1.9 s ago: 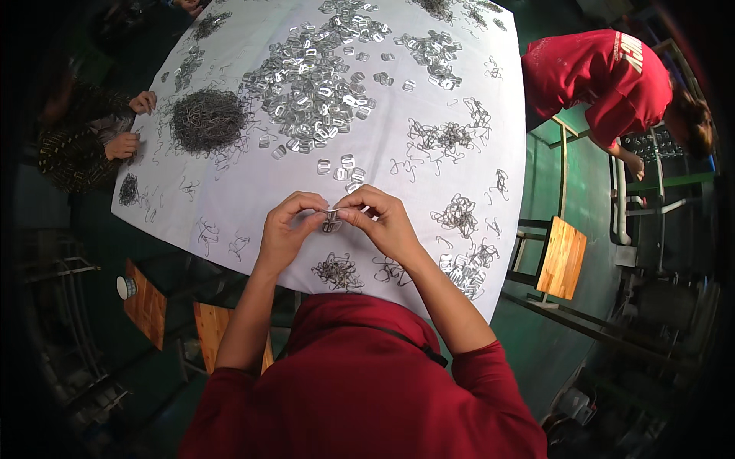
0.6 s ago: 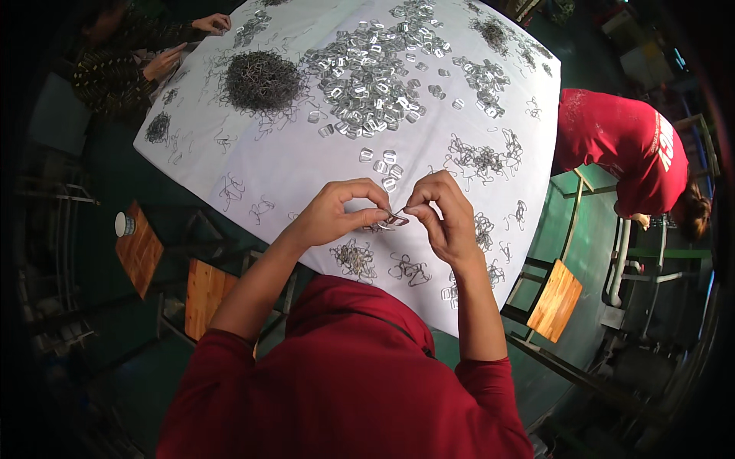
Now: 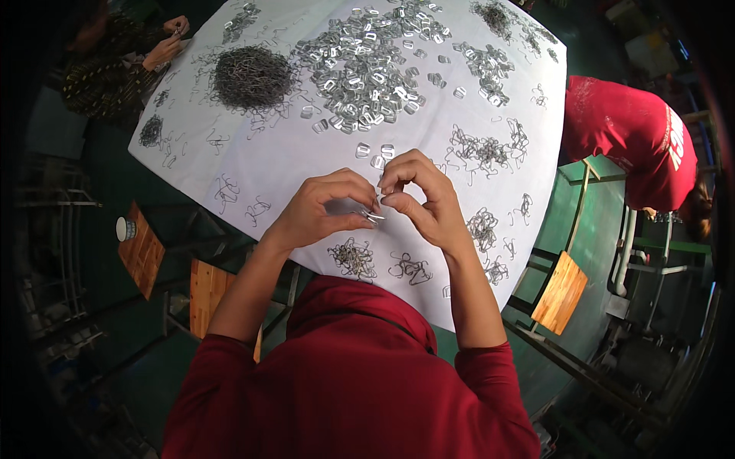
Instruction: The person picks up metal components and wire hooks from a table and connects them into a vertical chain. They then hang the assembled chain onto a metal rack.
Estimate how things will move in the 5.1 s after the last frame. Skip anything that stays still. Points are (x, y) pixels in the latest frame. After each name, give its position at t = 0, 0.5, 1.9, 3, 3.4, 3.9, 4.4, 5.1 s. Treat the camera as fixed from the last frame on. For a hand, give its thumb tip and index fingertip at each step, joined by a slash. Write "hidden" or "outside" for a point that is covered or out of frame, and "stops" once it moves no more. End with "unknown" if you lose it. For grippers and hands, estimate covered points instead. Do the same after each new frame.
chain of metal buckles and hooks: (372, 217) (363, 202) (372, 188) (376, 219) (379, 227) (366, 196) (373, 201) (377, 196)
bent wire hook: hidden hidden (457, 170) (394, 184) (385, 209) (366, 185) (371, 183) hidden
silver metal buckle: hidden hidden (409, 163) hidden hidden (394, 168) (399, 163) (399, 163)
left hand: (367, 225)/(374, 209) (357, 213)/(364, 198) (358, 189)/(359, 180) (363, 214)/(367, 207) (378, 221)/(381, 206) (358, 212)/(363, 197) (365, 204)/(370, 191) (386, 187)/(384, 167)
right hand: (384, 193)/(387, 181) (393, 170)/(391, 166) (455, 172)/(459, 168) (408, 181)/(401, 170) (393, 213)/(389, 206) (396, 171)/(394, 159) (402, 165)/(403, 160) (419, 169)/(415, 159)

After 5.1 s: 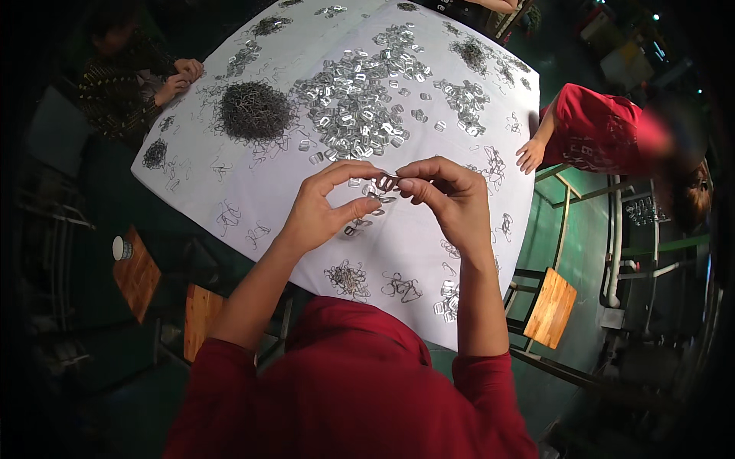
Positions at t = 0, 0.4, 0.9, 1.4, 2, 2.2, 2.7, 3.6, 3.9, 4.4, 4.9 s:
chain of metal buckles and hooks: (370, 207) (404, 193) (392, 175) (382, 199) (365, 212) (368, 215) (369, 223) (392, 218) (362, 205) (340, 192) (347, 222)
silver metal buckle: (387, 182) (414, 173) hidden hidden hidden hidden hidden hidden hidden hidden hidden
bent wire hook: hidden hidden hidden (436, 204) (425, 209) (421, 210) (430, 171) (409, 197) (370, 173) hidden hidden
left hand: (377, 200)/(375, 183) (399, 176)/(398, 169) (380, 176)/(378, 168) (369, 192)/(368, 185) (354, 199)/(354, 191) (355, 198)/(356, 191) (363, 203)/(364, 195) (387, 213)/(393, 197) (367, 202)/(370, 181) (328, 184)/(328, 169) (329, 191)/(332, 177)
right hand: (404, 182)/(400, 174) (443, 168)/(438, 165) (440, 181)/(443, 182) (438, 206)/(437, 210) (424, 218)/(429, 214) (423, 214)/(422, 211) (436, 180)/(427, 165) (415, 191)/(409, 187) (381, 161)/(373, 157) (366, 187)/(379, 183) (366, 180)/(373, 175)

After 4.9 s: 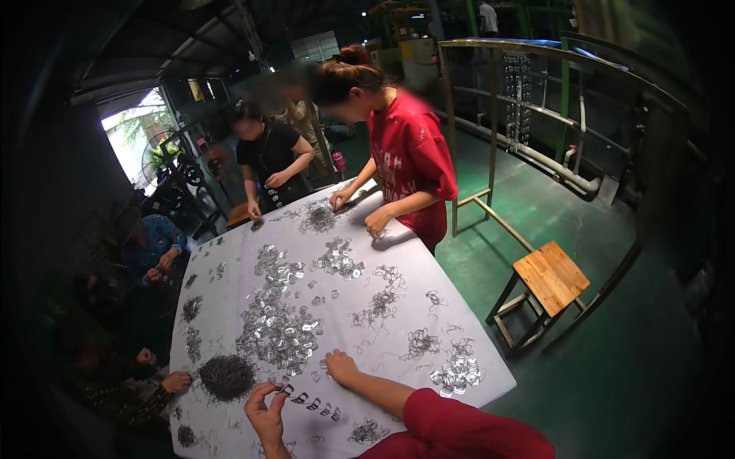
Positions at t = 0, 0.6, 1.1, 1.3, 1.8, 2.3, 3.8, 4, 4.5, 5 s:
chain of metal buckles and hooks: (310, 403) (317, 401) (309, 400) (312, 402) (308, 403) (306, 404) (411, 208) (383, 205) (358, 209) (347, 208)
silver metal buckle: (322, 370) (329, 375) (260, 377) (245, 387) (236, 397) (227, 418) (431, 165) (391, 162) (360, 171) (341, 172)
left hand: (286, 395)/(280, 387) (297, 399)/(291, 392) (307, 398)/(299, 391) (306, 397)/(299, 388) (307, 395)/(299, 386) (311, 401)/(304, 393) (380, 180)/(378, 182) (356, 173)/(355, 173) (342, 177)/(338, 177) (325, 178)/(322, 178)
right hand: (330, 366)/(332, 359) (329, 375)/(332, 367) (298, 352)/(290, 352) (291, 358)/(283, 352) (287, 362)/(284, 354) (298, 376)/(299, 370) (567, 304)/(564, 301) (570, 330)/(568, 327) (565, 353)/(563, 351) unknown

